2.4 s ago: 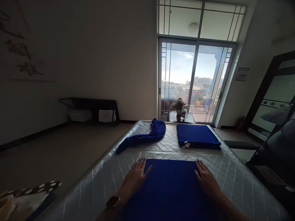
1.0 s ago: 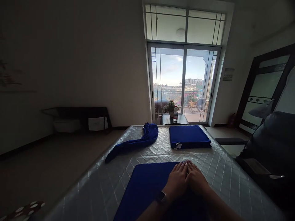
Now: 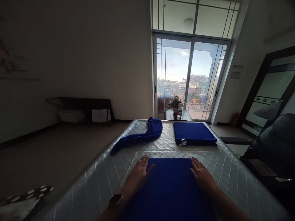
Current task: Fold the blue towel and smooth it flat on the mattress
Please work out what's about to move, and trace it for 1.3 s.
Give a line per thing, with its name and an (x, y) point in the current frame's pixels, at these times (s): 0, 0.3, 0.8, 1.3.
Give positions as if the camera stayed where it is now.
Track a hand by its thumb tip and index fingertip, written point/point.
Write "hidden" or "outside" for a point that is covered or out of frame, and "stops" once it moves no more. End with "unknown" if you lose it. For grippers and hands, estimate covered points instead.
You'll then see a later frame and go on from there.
left hand: (154, 166)/(149, 157) (154, 166)/(149, 157) (139, 159)/(141, 158) (138, 160)/(141, 158)
right hand: (190, 168)/(191, 159) (190, 168)/(192, 159) (195, 164)/(196, 156) (195, 157)/(195, 159)

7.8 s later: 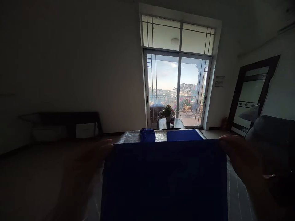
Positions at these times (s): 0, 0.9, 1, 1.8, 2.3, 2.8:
blue towel: (165, 181) (167, 192) (167, 192) (163, 193) (163, 192) (166, 191)
left hand: (110, 148)/(109, 140) (144, 166)/(144, 167) (144, 167)/(143, 167) (143, 166)/(143, 167) (141, 164)/(143, 164) (177, 182)/(175, 170)
right hand: (222, 142)/(220, 139) (190, 161)/(188, 160) (191, 161)/(188, 160) (184, 167)/(186, 160) (181, 169)/(183, 161) (182, 169)/(183, 161)

